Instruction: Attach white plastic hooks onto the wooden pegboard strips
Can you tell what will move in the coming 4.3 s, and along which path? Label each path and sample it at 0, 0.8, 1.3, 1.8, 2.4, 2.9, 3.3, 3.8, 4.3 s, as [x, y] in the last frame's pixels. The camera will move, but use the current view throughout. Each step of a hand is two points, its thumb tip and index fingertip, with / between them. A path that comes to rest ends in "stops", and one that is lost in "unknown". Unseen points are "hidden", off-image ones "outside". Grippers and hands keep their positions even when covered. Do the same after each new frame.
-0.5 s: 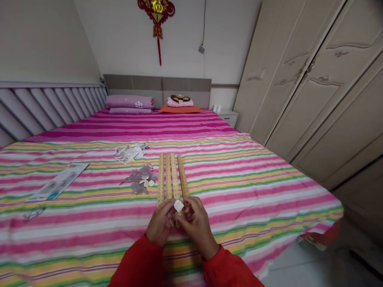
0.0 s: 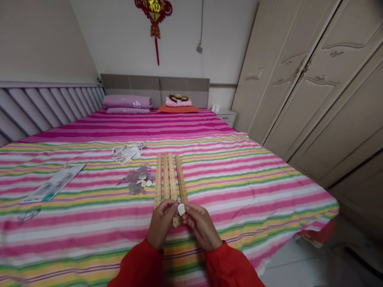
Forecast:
white plastic adhesive hook: [181, 209] [185, 204] [184, 201] [186, 200] [187, 208] [186, 209] [186, 209] [185, 210] [186, 214]
left hand: [181, 202]/[180, 206] [189, 208]/[187, 200] [186, 204]/[189, 202] [188, 198]/[189, 201] [184, 205]/[185, 205] [182, 207]/[185, 206] [181, 214]/[185, 206] [180, 215]/[184, 205] [181, 217]/[187, 208]
right hand: [184, 207]/[181, 204] [187, 205]/[181, 199] [185, 204]/[184, 202] [188, 201]/[189, 204] [186, 206]/[190, 206] [187, 205]/[191, 207] [190, 204]/[190, 213] stops

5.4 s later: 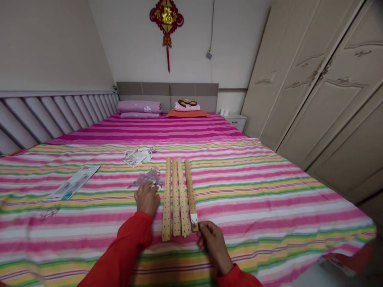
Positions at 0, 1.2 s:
left hand: [156, 194]/[158, 188] [161, 187]/[162, 185]
right hand: [199, 221]/[199, 227] [198, 211]/[199, 215]

